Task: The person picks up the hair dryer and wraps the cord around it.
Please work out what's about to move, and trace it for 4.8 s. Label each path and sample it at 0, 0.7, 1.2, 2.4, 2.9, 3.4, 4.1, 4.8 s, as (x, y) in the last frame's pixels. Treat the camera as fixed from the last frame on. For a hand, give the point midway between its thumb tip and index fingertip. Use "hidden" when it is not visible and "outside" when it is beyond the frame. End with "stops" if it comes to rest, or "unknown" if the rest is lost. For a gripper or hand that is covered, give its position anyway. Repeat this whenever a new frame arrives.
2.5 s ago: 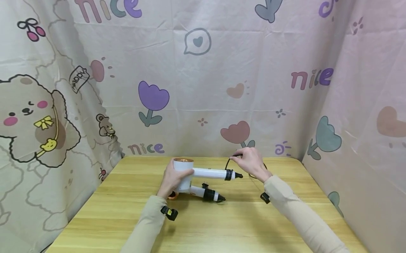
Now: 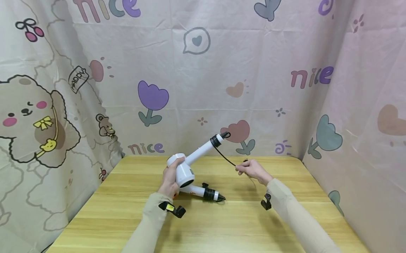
white hair dryer with black cord: (189, 162) (196, 174) (195, 175) (188, 163) (190, 163) (191, 163) (195, 168) (196, 175)
left hand: (177, 160) (187, 171) (182, 169) (172, 158) (177, 160) (180, 162) (184, 165) (184, 169)
right hand: (233, 169) (237, 152) (232, 148) (219, 175) (223, 171) (232, 169) (238, 159) (238, 150)

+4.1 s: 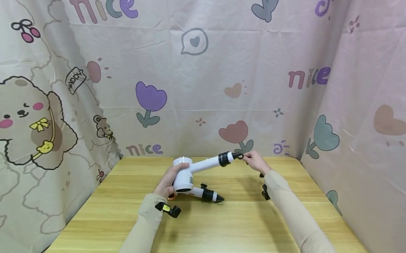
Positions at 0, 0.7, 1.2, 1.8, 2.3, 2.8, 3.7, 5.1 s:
white hair dryer with black cord: (193, 169) (194, 176) (194, 176) (195, 177) (193, 172) (190, 166) (189, 161) (197, 172)
left hand: (183, 166) (183, 170) (182, 170) (183, 171) (180, 167) (175, 161) (174, 159) (187, 170)
right hand: (237, 160) (236, 150) (236, 146) (229, 147) (227, 155) (224, 161) (223, 172) (236, 158)

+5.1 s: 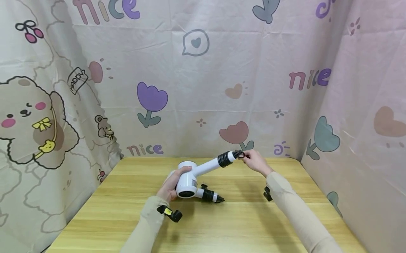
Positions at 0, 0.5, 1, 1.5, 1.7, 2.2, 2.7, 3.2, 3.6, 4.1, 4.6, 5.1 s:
white hair dryer with black cord: (197, 172) (197, 177) (197, 176) (194, 173) (194, 172) (191, 166) (194, 167) (199, 173) (206, 180) (210, 181) (219, 180) (228, 176)
left hand: (187, 170) (186, 170) (184, 170) (180, 167) (180, 167) (174, 162) (179, 163) (187, 169) (195, 173) (200, 172) (206, 170) (215, 168)
right hand: (236, 158) (231, 152) (228, 151) (225, 155) (225, 158) (223, 167) (220, 179) (228, 180) (231, 181) (233, 174) (235, 173) (241, 179)

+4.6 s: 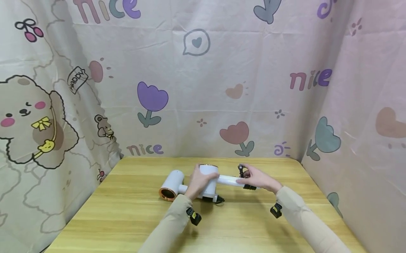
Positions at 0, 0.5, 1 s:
white hair dryer with black cord: (219, 180) (229, 177) (237, 175)
left hand: (206, 170) (215, 168) (222, 172)
right hand: (236, 174) (242, 179) (245, 184)

